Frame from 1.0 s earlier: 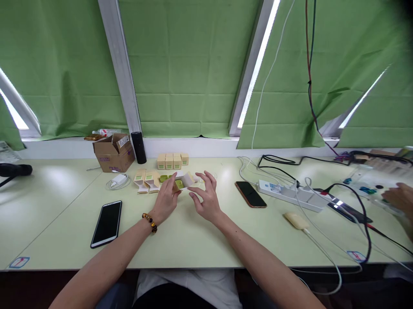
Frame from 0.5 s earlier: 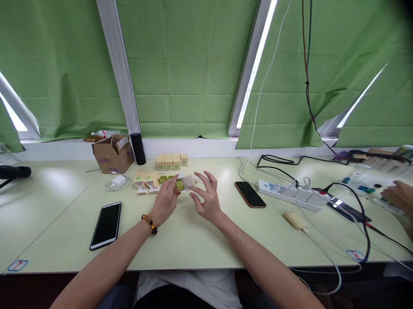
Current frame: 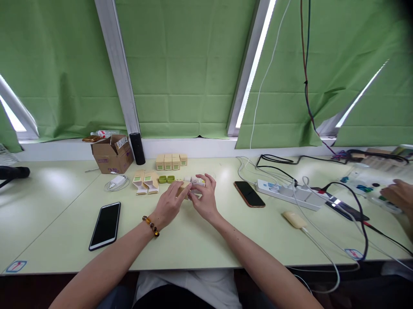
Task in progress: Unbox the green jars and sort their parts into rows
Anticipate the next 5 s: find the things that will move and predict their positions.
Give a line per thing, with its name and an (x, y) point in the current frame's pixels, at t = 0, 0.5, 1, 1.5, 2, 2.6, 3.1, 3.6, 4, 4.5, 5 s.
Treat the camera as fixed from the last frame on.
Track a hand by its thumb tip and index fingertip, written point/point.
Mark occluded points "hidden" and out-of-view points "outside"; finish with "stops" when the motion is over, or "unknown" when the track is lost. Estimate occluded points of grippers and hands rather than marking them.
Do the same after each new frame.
small cream carton with green label: (185, 185) (183, 182) (171, 176) (175, 177) (181, 183) (181, 176) (181, 177) stops
green jar shell: (184, 184) (189, 185) (189, 195) (189, 198) stops
left hand: (179, 195)/(190, 183) (172, 189)/(180, 175) (172, 185)/(163, 169) (169, 179)/(175, 178) (172, 181)/(180, 177) (177, 186)/(172, 173) (179, 189)/(174, 175) (181, 190)/(176, 178) (179, 188)/(177, 179) (178, 186)/(178, 178) (177, 186)/(180, 188)
right hand: (190, 190)/(188, 190) (195, 183)/(197, 187) (192, 189)/(192, 192) (191, 189)/(189, 188) (186, 185)/(180, 185) (183, 180)/(183, 179) (183, 183)/(184, 179) (187, 180)/(187, 179) (186, 180)/(183, 182) (187, 178)/(185, 178) (190, 177)/(185, 181)

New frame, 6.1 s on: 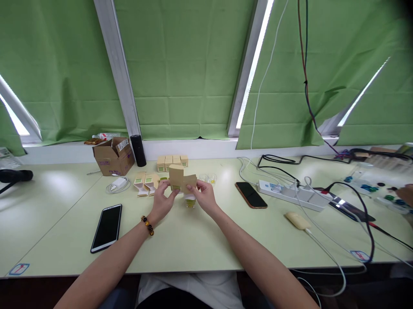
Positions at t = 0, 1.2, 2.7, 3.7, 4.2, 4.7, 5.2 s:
small cream carton with green label: (181, 182) (165, 175) (150, 204) (148, 199) stops
green jar shell: (190, 203) (190, 203) (190, 203) (190, 198) (187, 194) (183, 191) (181, 193)
clear plastic jar part: (190, 204) (190, 204) (190, 204) (190, 202) (188, 191) (186, 191) (184, 193)
left hand: (178, 188)/(177, 186) (164, 178)/(158, 173) (143, 202)/(140, 203) (180, 201)/(185, 190) (184, 189)/(185, 189) (181, 184)/(182, 188) (182, 187)/(182, 190)
right hand: (187, 184)/(186, 185) (196, 182)/(194, 177) (195, 183)/(194, 179) (189, 208)/(187, 194) (185, 199)/(184, 187) (184, 199)/(185, 185) (183, 201)/(184, 191)

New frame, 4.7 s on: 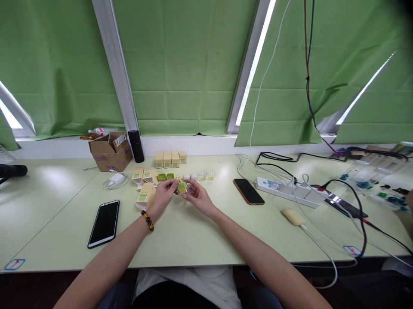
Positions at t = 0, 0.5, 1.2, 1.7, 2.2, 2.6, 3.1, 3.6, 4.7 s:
green jar shell: (181, 187) (179, 189) (171, 182) (175, 188) stops
clear plastic jar part: (185, 187) (183, 189) (183, 191) (192, 182) (195, 180) (194, 177) (192, 182) (192, 182) (216, 181)
left hand: (180, 180)/(180, 184) (180, 183)/(180, 186) (169, 175)/(168, 180) (173, 181)/(172, 185) stops
right hand: (182, 195)/(184, 182) (181, 197)/(182, 187) (184, 195)/(184, 185) (193, 186)/(194, 179) (196, 183)/(195, 176) (201, 178)/(197, 170) (192, 188)/(196, 177) (192, 190)/(196, 176) (216, 184)/(215, 177)

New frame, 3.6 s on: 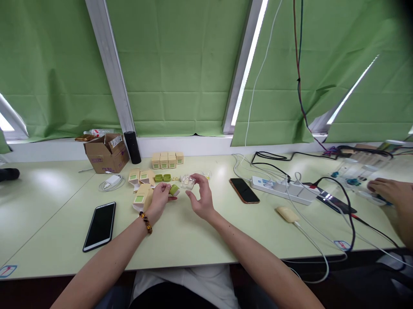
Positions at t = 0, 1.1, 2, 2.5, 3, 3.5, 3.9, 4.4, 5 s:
green jar shell: (174, 190) (173, 189) (173, 188) (172, 186) (180, 190) (185, 188) (184, 188) hidden hidden
clear plastic jar part: (188, 183) (212, 181) (208, 182) stops
white inner jar pot: (178, 192) (177, 192) (178, 191) (178, 186) (183, 190) stops
left hand: (172, 183)/(170, 187) (171, 184)/(171, 187) (172, 183)/(171, 186) (173, 182)/(171, 184) (182, 186)/(179, 187) (180, 194)/(184, 178) (180, 193)/(186, 184) stops
right hand: (188, 190)/(192, 177) (213, 184)/(211, 177) (206, 180)/(203, 170) (180, 195)/(183, 180) (179, 196)/(181, 183) (182, 193)/(181, 180) (184, 194)/(179, 182) (186, 187)/(180, 181) (187, 188)/(179, 180)

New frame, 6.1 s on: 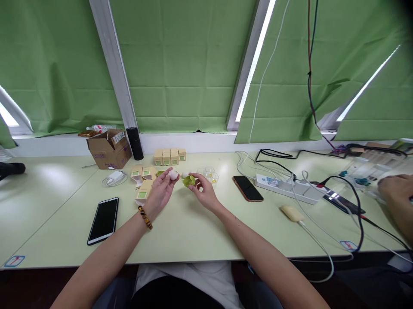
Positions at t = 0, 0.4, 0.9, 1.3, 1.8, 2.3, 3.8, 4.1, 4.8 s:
green jar shell: (188, 180) (182, 194) (180, 197) (181, 199) (181, 199) (181, 199) (188, 177) (186, 181) (185, 180)
white inner jar pot: (173, 175) (168, 174) (170, 174) (179, 182) (195, 175) (193, 178) hidden hidden hidden
left hand: (170, 173)/(171, 169) (166, 173)/(168, 171) (167, 172)/(169, 171) (180, 185)/(178, 177) (178, 187)/(181, 178) (173, 196)/(181, 188) (173, 179)/(175, 178) (180, 185)/(180, 181) (180, 183)/(181, 180)
right hand: (190, 185)/(189, 176) (183, 200)/(180, 190) (180, 205)/(176, 192) (185, 189)/(184, 181) (192, 179)/(193, 172) (197, 181)/(192, 177) (193, 179)/(190, 170) (192, 178)/(185, 177) (186, 187)/(186, 176)

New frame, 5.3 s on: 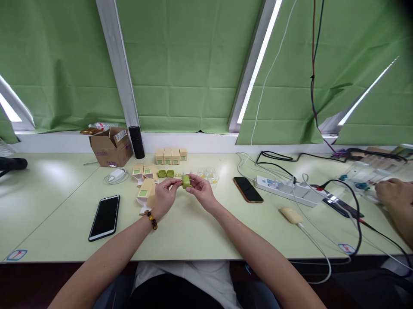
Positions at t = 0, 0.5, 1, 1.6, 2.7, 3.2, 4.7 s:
green jar shell: (186, 181) (185, 181) (185, 180) (184, 185) (165, 171) (163, 169) (174, 182)
left hand: (180, 182)/(181, 182) (181, 183)/(181, 173) (186, 187)/(183, 175) (186, 189)/(184, 179) (170, 172)/(164, 166) (158, 167)/(164, 169) (174, 184)/(173, 189)
right hand: (185, 189)/(185, 176) (185, 187)/(186, 173) (188, 185)/(190, 174) (189, 184)/(184, 183) (188, 179)/(185, 182) (184, 179)/(180, 181) (184, 200)/(180, 200)

